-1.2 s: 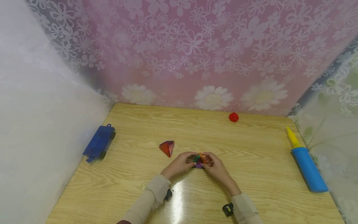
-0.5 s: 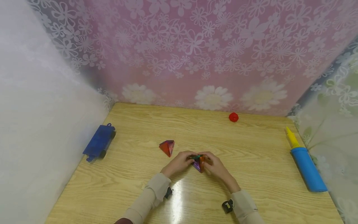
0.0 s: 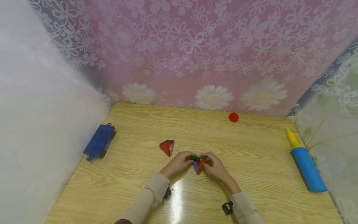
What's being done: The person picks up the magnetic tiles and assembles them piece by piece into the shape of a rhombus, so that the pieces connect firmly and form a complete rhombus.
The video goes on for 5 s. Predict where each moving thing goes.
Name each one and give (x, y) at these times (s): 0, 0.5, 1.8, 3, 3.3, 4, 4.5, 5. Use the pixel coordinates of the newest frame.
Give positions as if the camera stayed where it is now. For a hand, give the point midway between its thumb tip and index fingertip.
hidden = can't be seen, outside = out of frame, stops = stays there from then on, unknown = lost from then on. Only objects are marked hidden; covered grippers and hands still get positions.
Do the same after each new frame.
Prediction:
red and purple magnetic tile pyramid: (167, 147) (167, 147) (169, 145) (184, 154) (188, 155) (187, 155) (189, 155) (193, 151)
green, orange and purple magnetic tile pyramid: (198, 164) (197, 165) (200, 162) (200, 158) (200, 156) (198, 155) (197, 155) (202, 151)
left hand: (199, 158) (199, 159) (175, 142) (190, 151) (194, 152) (195, 152) (195, 151) (200, 147)
right hand: (205, 160) (204, 163) (203, 160) (204, 157) (204, 154) (199, 152) (198, 151) (203, 147)

